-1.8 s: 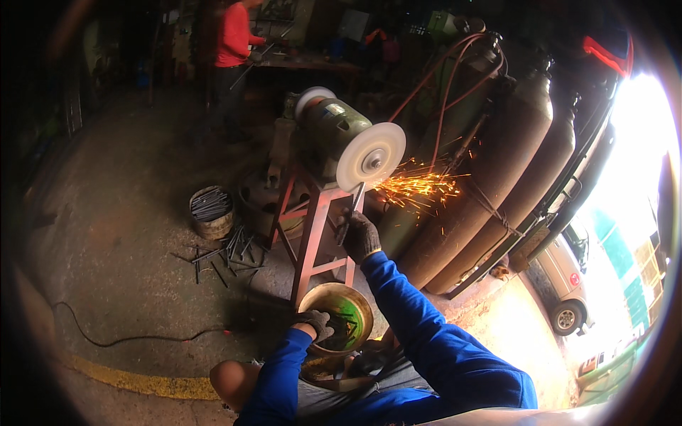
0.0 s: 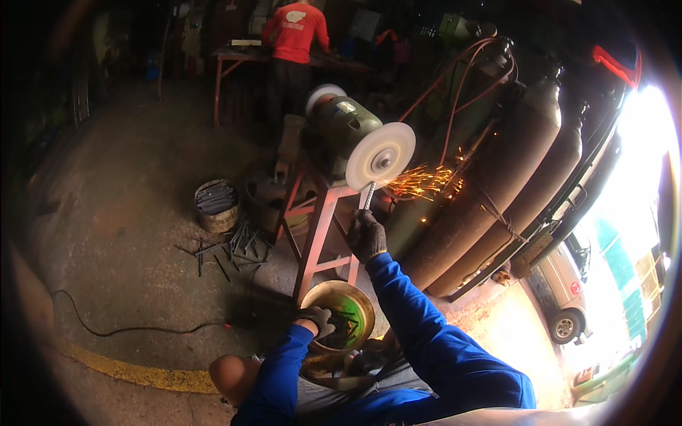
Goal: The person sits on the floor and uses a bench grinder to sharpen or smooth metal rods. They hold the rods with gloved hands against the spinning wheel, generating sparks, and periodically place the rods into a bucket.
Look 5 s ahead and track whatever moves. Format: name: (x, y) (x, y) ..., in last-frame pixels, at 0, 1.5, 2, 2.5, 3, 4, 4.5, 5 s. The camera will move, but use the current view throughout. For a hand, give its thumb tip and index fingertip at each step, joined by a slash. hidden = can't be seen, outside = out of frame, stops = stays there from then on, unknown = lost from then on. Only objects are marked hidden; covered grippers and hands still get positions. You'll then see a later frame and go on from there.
right hand: (355, 218)/(354, 223) (357, 219)/(357, 218) (360, 212)/(357, 221) (366, 210)/(363, 217) (358, 220)/(355, 220) (359, 213)/(355, 211) stops

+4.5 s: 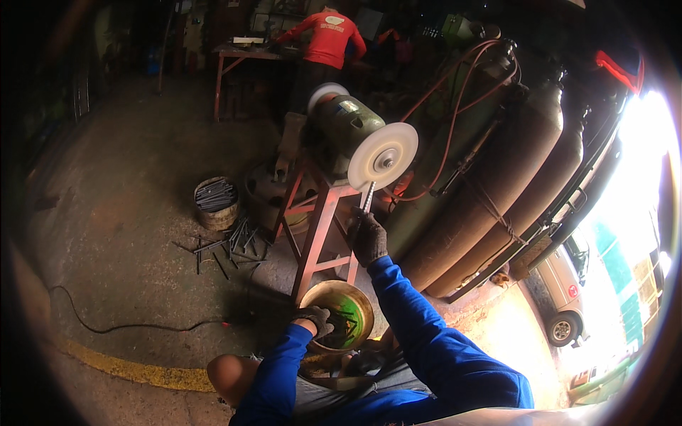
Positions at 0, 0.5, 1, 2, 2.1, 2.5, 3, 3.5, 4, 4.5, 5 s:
short metal rod: (368, 199) (365, 200) (369, 199) (368, 201) (365, 200) (368, 202) (366, 201) (368, 199) (366, 200) (372, 197) (378, 211)
right hand: (361, 216)/(358, 209) (359, 216)/(355, 211) (362, 214)/(358, 210) (359, 218)/(355, 213) (359, 218)/(356, 212) (364, 219)/(362, 210) (357, 216)/(356, 209) (358, 215)/(357, 206) (360, 221)/(357, 213) (380, 222)/(377, 216) (392, 237)/(384, 231)

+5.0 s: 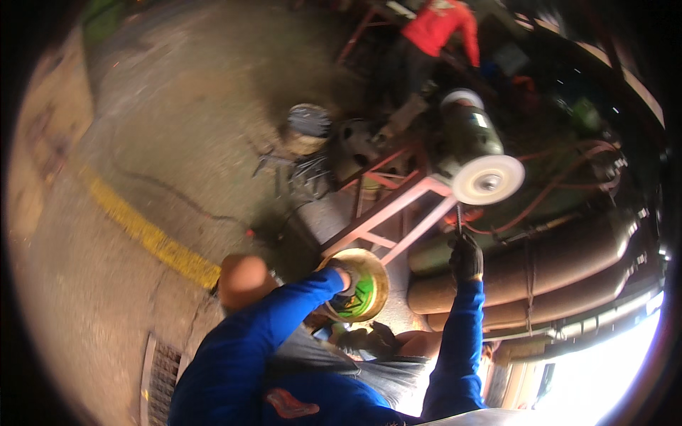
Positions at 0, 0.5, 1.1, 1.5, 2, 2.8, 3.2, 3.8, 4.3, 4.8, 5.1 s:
short metal rod: (459, 220) (352, 300) hidden hidden hidden hidden hidden hidden hidden hidden hidden
left hand: (349, 288)/(350, 280) (360, 282)/(358, 276) (337, 268)/(335, 258) (347, 276)/(349, 264) (354, 246)/(359, 251) (392, 268)/(384, 263) (363, 273)/(348, 270) (357, 263)/(354, 257) (351, 258)/(350, 250) (341, 287)/(339, 279) (324, 301)/(320, 293)
right hand: (456, 249)/(453, 241) (354, 313)/(354, 308) (348, 249)/(346, 240) (365, 275)/(355, 273) (407, 261)/(403, 252) (391, 273)/(386, 262) (352, 298)/(362, 282) (458, 282)/(454, 286) (494, 273)/(489, 268) (462, 268)/(455, 263) (449, 273)/(444, 270)

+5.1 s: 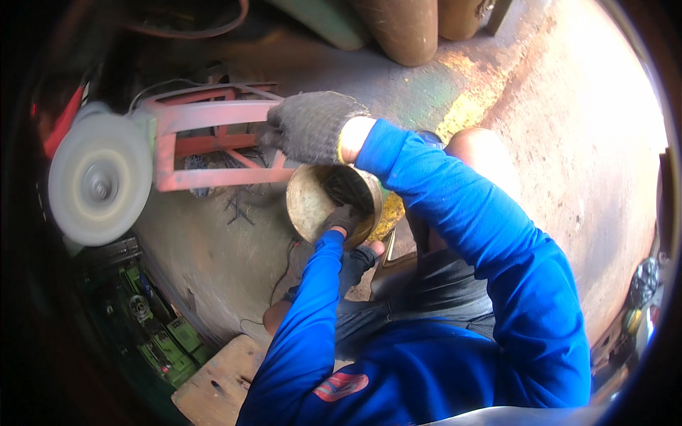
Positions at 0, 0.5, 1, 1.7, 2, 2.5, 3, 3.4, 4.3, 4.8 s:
short metal rod: hidden hidden hidden hidden (338, 197) (290, 203) (255, 196) (180, 162) (167, 154) (169, 180)
left hand: (357, 213)/(351, 208) (345, 204)/(340, 201) (349, 211)/(344, 208) (364, 217)/(362, 214) (334, 221)/(339, 219) (310, 237)/(310, 227) (331, 241)/(320, 229) (338, 243)/(331, 229) (329, 244)/(322, 228) (327, 251)/(320, 236)
right hand: (283, 139)/(285, 131) (287, 152)/(280, 142) (285, 157)/(277, 143) (272, 134)/(276, 124) (299, 146)/(306, 139) (297, 221)/(291, 215) (262, 208)/(259, 203) (199, 174)/(195, 182) (181, 171)/(174, 174) (179, 194)/(187, 201)

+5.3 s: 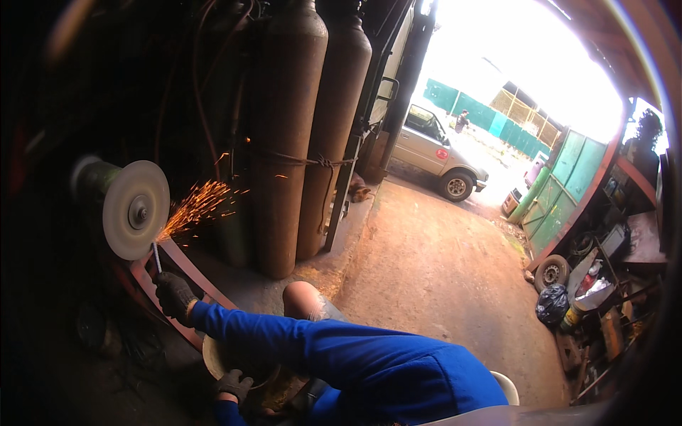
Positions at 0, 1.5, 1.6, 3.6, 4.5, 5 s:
short metal rod: (158, 260) (153, 253) (156, 256) (160, 263) (156, 255) (167, 244)
left hand: (249, 380)/(239, 375) (249, 371)/(237, 367) (251, 371)/(238, 366) (245, 367)/(235, 361) (248, 364)/(236, 359) (249, 362)/(237, 358)
right hand: (160, 277)/(160, 283) (154, 285)/(151, 282) (156, 288)/(158, 288) (167, 270)/(163, 277) (160, 266)/(154, 272) (169, 275)/(164, 265)

